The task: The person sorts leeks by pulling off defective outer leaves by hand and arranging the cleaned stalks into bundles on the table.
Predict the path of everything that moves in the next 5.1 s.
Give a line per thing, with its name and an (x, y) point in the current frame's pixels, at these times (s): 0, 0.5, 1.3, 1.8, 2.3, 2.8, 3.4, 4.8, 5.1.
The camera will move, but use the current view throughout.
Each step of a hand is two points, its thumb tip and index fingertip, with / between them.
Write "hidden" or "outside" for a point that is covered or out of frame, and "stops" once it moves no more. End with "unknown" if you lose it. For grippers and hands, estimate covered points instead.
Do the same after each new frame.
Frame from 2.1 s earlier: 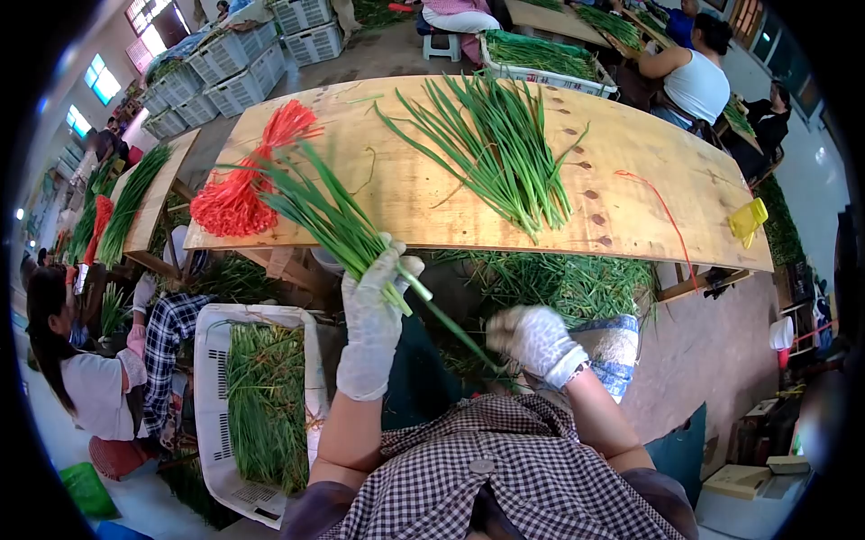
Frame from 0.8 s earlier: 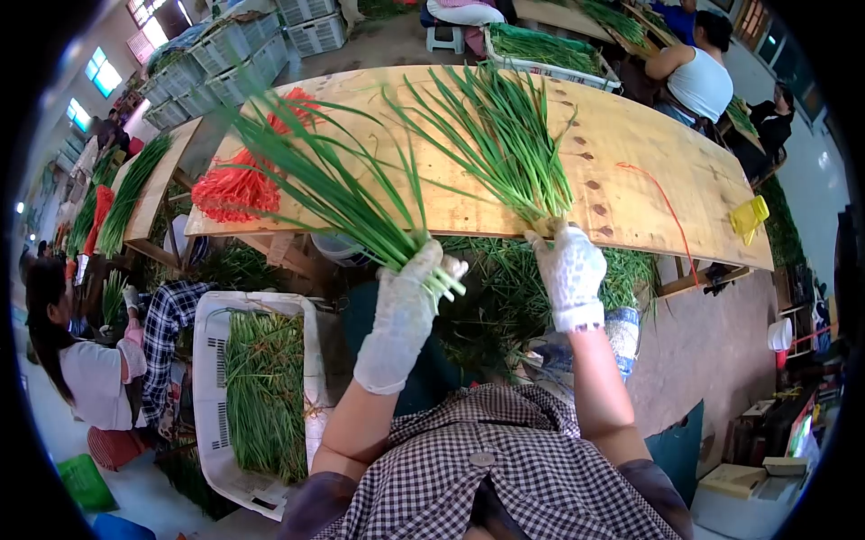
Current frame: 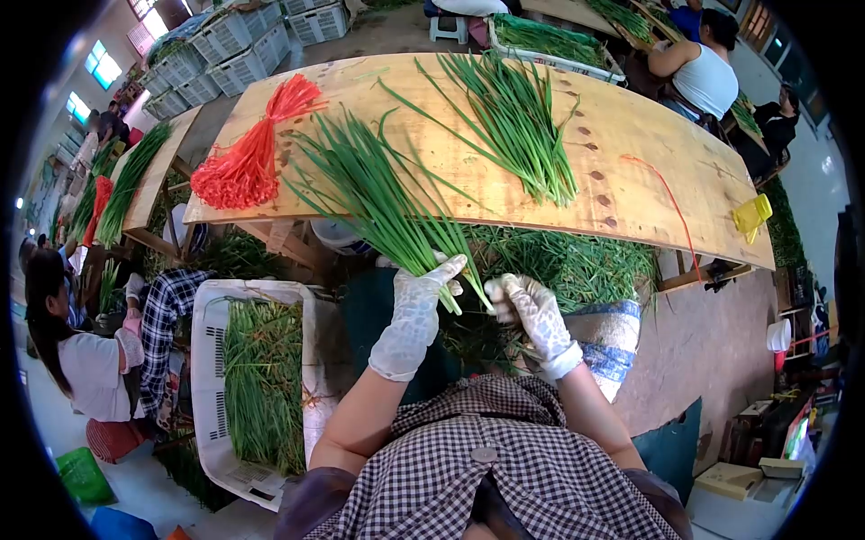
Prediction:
bunch of cleaned green leeks: (385, 216) (375, 214) (417, 216) (397, 190) (410, 210) (411, 200) (381, 209) (401, 209) (397, 203)
single leek stalk: hidden hidden hidden hidden (479, 199) (450, 229) hidden hidden hidden
left hand: (460, 261)/(448, 258) (445, 250)/(432, 249) (463, 301)/(457, 279) (451, 250)/(447, 256) (471, 262)/(457, 255) (468, 257)/(452, 249) (450, 256)/(440, 243) (471, 264)/(452, 256) (470, 263)/(451, 258)
right hand: (501, 286)/(491, 289) (511, 303)/(513, 285) (516, 245)/(510, 247) (542, 183)/(553, 187) (487, 276)/(484, 274) (487, 282)/(481, 276) (555, 186)/(558, 187) (495, 293)/(482, 286) (486, 294)/(485, 276)

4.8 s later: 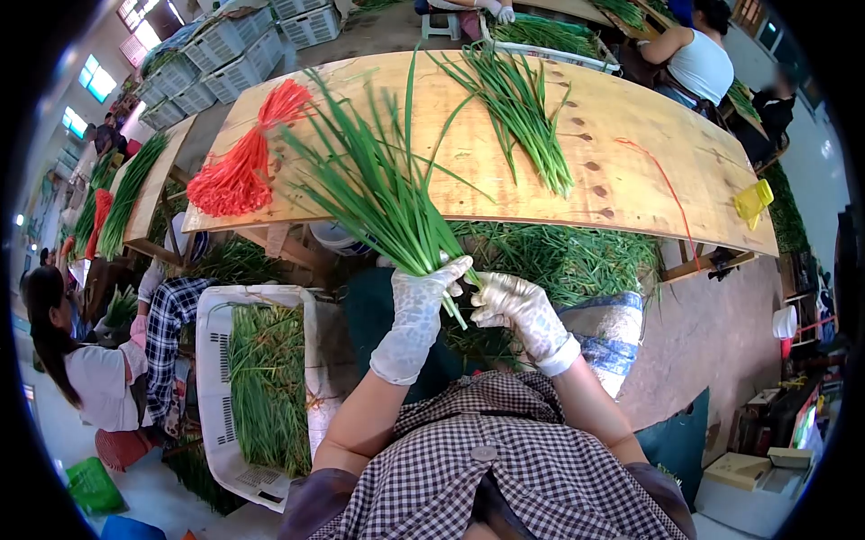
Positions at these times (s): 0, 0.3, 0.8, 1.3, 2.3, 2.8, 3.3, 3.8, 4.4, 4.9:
bunch of cleaned green leeks: (392, 209) (388, 203) (385, 205) (349, 194) (377, 201) (399, 206) (343, 196) (401, 198) (404, 198) (416, 204)
single leek stalk: hidden hidden hidden hidden (484, 188) (444, 214) hidden hidden hidden hidden
left hand: (465, 261)/(446, 254) (463, 261)/(444, 256) (462, 254)/(441, 251) (431, 226)/(428, 216) (453, 247)/(439, 242) (465, 259)/(452, 252) (417, 240)/(417, 223) (462, 242)/(456, 235) (467, 247)/(454, 237) (478, 268)/(464, 252)
right hand: (489, 290)/(477, 283) (480, 291)/(479, 273) (481, 298)/(487, 279) (519, 180)/(532, 194) (501, 275)/(495, 280) (487, 291)/(489, 287) (527, 222)/(537, 223) (486, 275)/(488, 276) (486, 297)/(503, 269) (497, 306)/(490, 306)

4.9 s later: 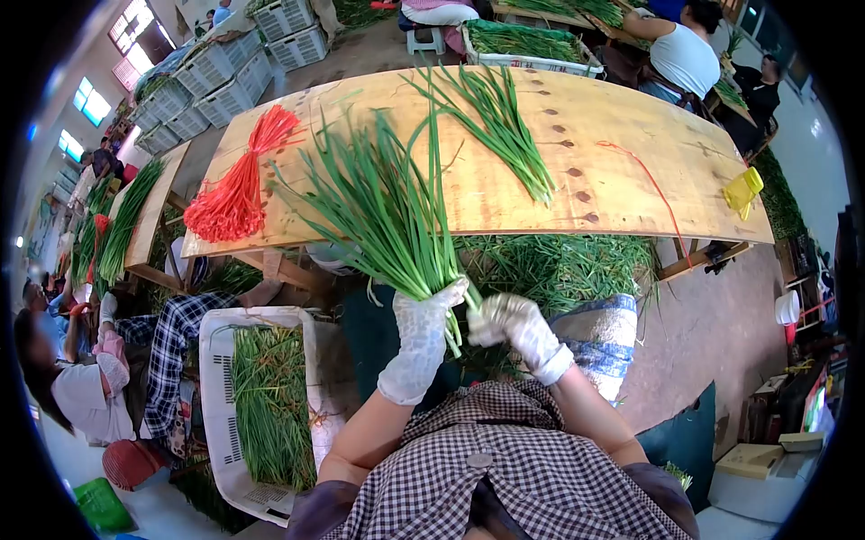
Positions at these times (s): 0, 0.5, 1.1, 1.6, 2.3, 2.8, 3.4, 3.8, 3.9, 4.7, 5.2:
bunch of cleaned green leeks: (399, 223) (396, 200) (393, 209) (372, 185) (399, 204) (402, 205) (413, 214) (418, 205) (401, 197) (376, 196) (312, 152)
few leek stalks: hidden hidden hidden hidden (491, 210) (470, 197) (477, 208) hidden hidden hidden hidden
left hand: (461, 280)/(447, 266) (447, 239)/(451, 241) (465, 262)/(450, 250) (444, 233)/(440, 215) (471, 259)/(459, 251) (467, 266)/(458, 255) (470, 284)/(467, 265) (474, 271)/(469, 252) (463, 252)/(454, 225) (464, 249)/(450, 244) (405, 225)/(392, 216)
right hand: (484, 317)/(478, 317) (546, 179)/(557, 189) (491, 273)/(486, 272) (539, 190)/(552, 193) (515, 275)/(504, 281) (491, 276)/(483, 273) (485, 263)/(476, 262) (499, 289)/(502, 290) (542, 223)/(550, 229) (476, 277)/(470, 269) (501, 298)/(497, 299)

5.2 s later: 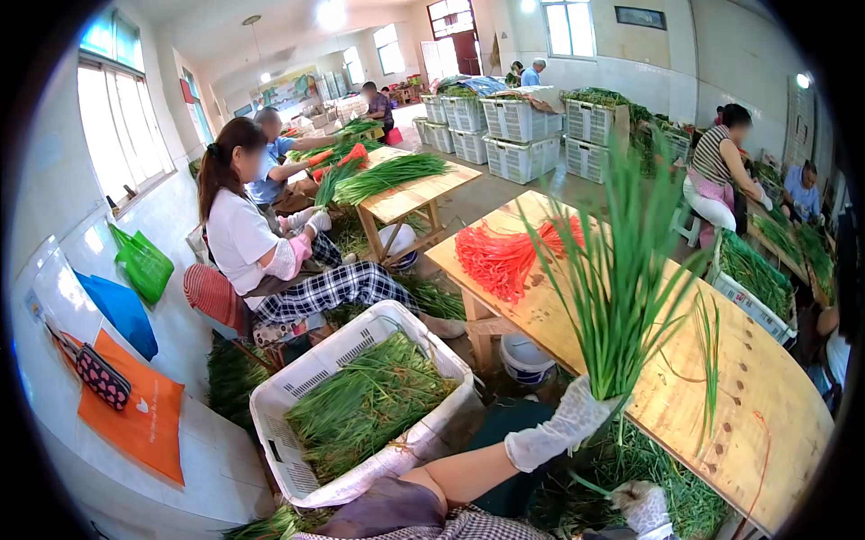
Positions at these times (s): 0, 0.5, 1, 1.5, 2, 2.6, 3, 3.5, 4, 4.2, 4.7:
bunch of cleaned green leeks: (615, 304) (658, 301) (645, 367) (646, 361) (639, 372) (565, 234) (687, 290) (725, 345) (691, 397) stops
loose pile of unsorted leeks: (710, 362) (710, 362) (710, 362) (710, 373) (653, 386) hidden hidden hidden hidden hidden hidden
left hand: (630, 398)/(625, 385) (676, 381)/(676, 373) (648, 424)/(650, 424) (649, 422)/(652, 410) (640, 433)/(643, 419) (605, 321)/(600, 298) (698, 368)/(703, 350) (706, 419)/(708, 426) (680, 433)/(688, 441) (672, 438)/(690, 446) (669, 441)/(690, 445)
right hand: (630, 483)/(626, 482) (584, 453)/(591, 445) (708, 446)/(715, 451) (715, 424)/(724, 429) (638, 455)/(634, 449) (660, 338)/(669, 327) (668, 441)/(685, 419) (722, 386)/(738, 372) (678, 463)/(682, 453) (670, 474)/(678, 464) (661, 483)/(668, 477)

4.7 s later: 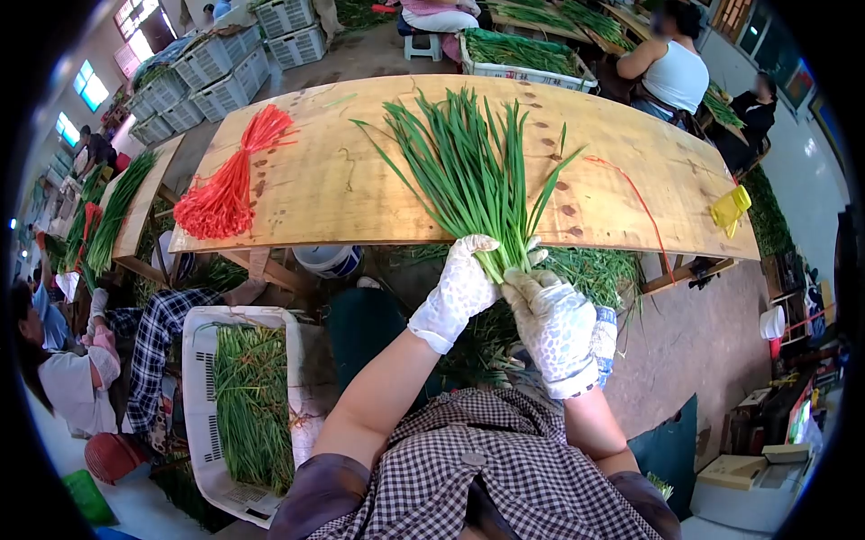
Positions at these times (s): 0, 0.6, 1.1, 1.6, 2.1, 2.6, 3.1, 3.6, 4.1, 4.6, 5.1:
bunch of cleaned green leeks: (480, 192) (481, 189) (482, 192) (478, 193) (477, 182) (561, 107) (499, 171) (509, 185) (496, 353) (490, 333) (774, 310)
left hand: (488, 242)/(524, 228) (491, 244)/(522, 230) (499, 240)/(515, 229) (491, 236)/(516, 227) (506, 240)/(522, 237) (528, 195)/(524, 172) (525, 212)/(544, 206) (533, 235)/(547, 231) (409, 383)/(413, 374) (418, 415)/(426, 406) (621, 337)/(637, 278)
right hand: (514, 291)/(517, 280) (525, 278)/(520, 280) (510, 266)/(518, 261) (541, 248)/(545, 243) (530, 323)/(529, 313) (504, 191)/(509, 148) (605, 245)/(602, 210) (569, 258)/(563, 225) (612, 286)/(596, 271) (523, 438)/(502, 422) (686, 293)/(717, 263)

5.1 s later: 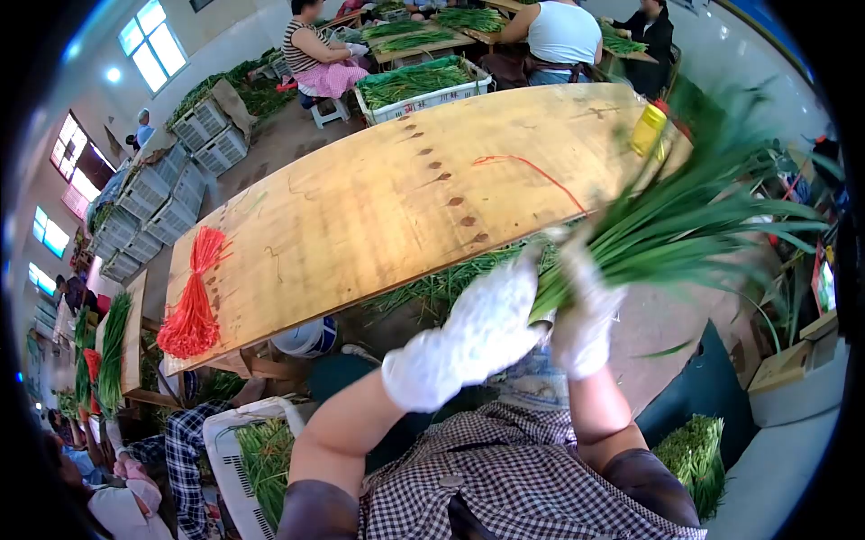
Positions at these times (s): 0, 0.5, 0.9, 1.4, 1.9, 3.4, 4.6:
bunch of cleaned green leeks: (642, 229) (499, 112) (452, 129) (413, 160) (420, 187) (209, 489) (209, 489)
left hand: (527, 324)/(521, 262) (486, 164)/(484, 155) (470, 187)/(468, 188) (465, 196)/(461, 197) (409, 274)/(393, 245) outside outside
right hand: (551, 259)/(588, 207) (512, 168)/(531, 155) (498, 172)/(509, 149) (483, 184)/(500, 173) (483, 185)/(506, 154) (307, 446)/(290, 430) (308, 467)/(298, 453)

